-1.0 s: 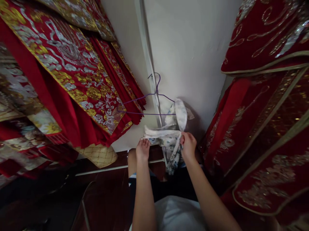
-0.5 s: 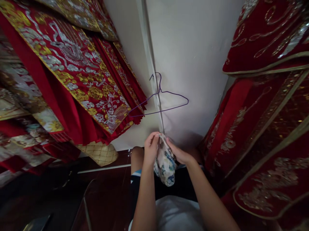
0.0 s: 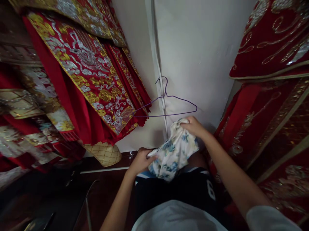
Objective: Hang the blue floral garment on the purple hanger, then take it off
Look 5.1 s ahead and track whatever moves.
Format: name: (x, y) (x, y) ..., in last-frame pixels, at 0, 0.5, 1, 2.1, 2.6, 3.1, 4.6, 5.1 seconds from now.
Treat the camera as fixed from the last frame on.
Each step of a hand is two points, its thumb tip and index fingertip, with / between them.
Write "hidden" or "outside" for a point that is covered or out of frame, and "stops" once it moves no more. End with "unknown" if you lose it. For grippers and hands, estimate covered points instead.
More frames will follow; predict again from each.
white garment with blue floral print: (174, 153) (162, 144) (170, 141) (174, 135) (178, 131) (175, 135) hidden hidden
right hand: (180, 126)/(182, 127) (175, 116)/(177, 121) (183, 118)/(188, 124) (201, 113)/(198, 109) (193, 107)/(190, 108) (197, 105)/(188, 109) (192, 165)/(176, 153) (175, 171)/(167, 174)

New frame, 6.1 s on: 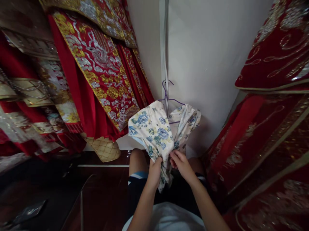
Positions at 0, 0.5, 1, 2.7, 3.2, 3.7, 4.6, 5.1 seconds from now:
white garment with blue floral print: (162, 138) (163, 139) (164, 134) (169, 139) (174, 143) (174, 174) (161, 141) (167, 141)
left hand: (162, 157)/(161, 151) (165, 160)/(164, 156) (172, 163)/(172, 167) (138, 133)/(143, 135) (167, 145)/(169, 148) (181, 151)/(183, 159) (140, 130)/(140, 133) (146, 121)/(146, 124)
right hand: (170, 152)/(172, 159) (166, 158)/(170, 165) (170, 116)/(171, 121) (171, 143)/(173, 148) (167, 162)/(166, 153) (177, 165)/(175, 162) (173, 119)/(172, 116) (179, 121)/(180, 125)

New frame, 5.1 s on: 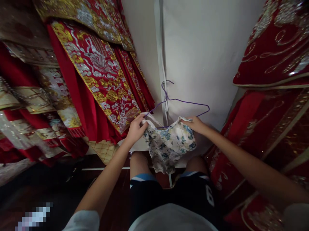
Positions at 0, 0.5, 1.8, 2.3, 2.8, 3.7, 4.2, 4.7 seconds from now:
white garment with blue floral print: (168, 141) (171, 139) (170, 135) (168, 136) (159, 152) (152, 173) (170, 135) (172, 141)
purple wire hanger: (169, 108) (169, 103) (165, 99) (165, 100) (139, 132) (161, 139) (178, 95) (169, 106)
left hand: (147, 123)/(146, 125) (151, 111)/(151, 112) unknown
right hand: (179, 121)/(181, 125) (194, 113)/(200, 103) (195, 112)/(194, 109) (208, 104)/(202, 103) (162, 171)/(154, 164) (205, 136)/(203, 140) (221, 109)/(218, 111) (212, 129)/(219, 126)

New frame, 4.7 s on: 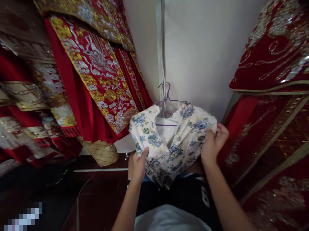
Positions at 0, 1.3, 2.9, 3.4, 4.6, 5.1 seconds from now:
white garment with blue floral print: (170, 142) (162, 137) (161, 136) (169, 138) (181, 152) (156, 151)
left hand: (148, 149)/(146, 146) (161, 160)/(158, 153) (120, 111)/(126, 115) unknown
right hand: (209, 131)/(215, 128) (168, 155)/(168, 163) (167, 136)/(167, 141) (178, 139)/(176, 141) (194, 129)/(194, 126) (169, 121)/(168, 124)

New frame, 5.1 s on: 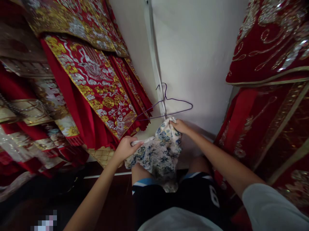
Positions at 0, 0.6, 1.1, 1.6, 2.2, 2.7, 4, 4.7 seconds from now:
white garment with blue floral print: (159, 153) (160, 153) (162, 153) (172, 145) (168, 149) (173, 143) (174, 140) (175, 139)
purple wire hanger: (163, 106) (163, 106) (163, 106) (163, 106) (174, 108) (170, 106) (165, 104) (165, 104)
left hand: (142, 142)/(134, 149) (139, 142)/(135, 148) (140, 142)/(136, 148) (140, 125)/(140, 127) (153, 114)/(155, 114) (152, 115)/(152, 120) (147, 111)/(147, 113) (164, 92)/(163, 92)
right hand: (170, 122)/(170, 124) (168, 121)/(169, 124) (168, 120)/(169, 125) (182, 121)/(186, 125) (178, 124)/(181, 130) (188, 120)/(193, 110) (205, 113)/(193, 115) (199, 115)/(197, 108)

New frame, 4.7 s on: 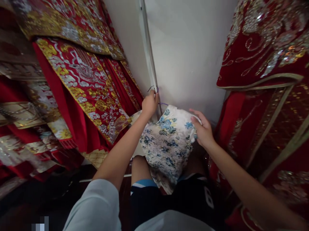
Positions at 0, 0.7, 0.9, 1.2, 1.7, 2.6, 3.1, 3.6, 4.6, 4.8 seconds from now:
white garment with blue floral print: (169, 141) (172, 135) (174, 136) (172, 136) (172, 134) (121, 165) (153, 136) (162, 143) (159, 141) (159, 141)
purple wire hanger: (159, 106) (164, 100) (167, 100) (169, 99) (167, 96) (128, 119) (152, 97) (159, 111) stops
left hand: (159, 94)/(158, 95) (161, 92)/(157, 87) (164, 94)/(161, 89) (166, 94)/(169, 93) (167, 88)/(168, 85) (121, 89)/(127, 92) unknown
right hand: (192, 117)/(190, 111) (210, 93)/(205, 94) (216, 96)/(211, 97) (216, 98)/(212, 98) (204, 106)/(200, 102) (167, 113)/(162, 115) (190, 98)/(187, 99) (203, 114)/(199, 115) (161, 151)/(163, 154) (163, 152)/(165, 159)

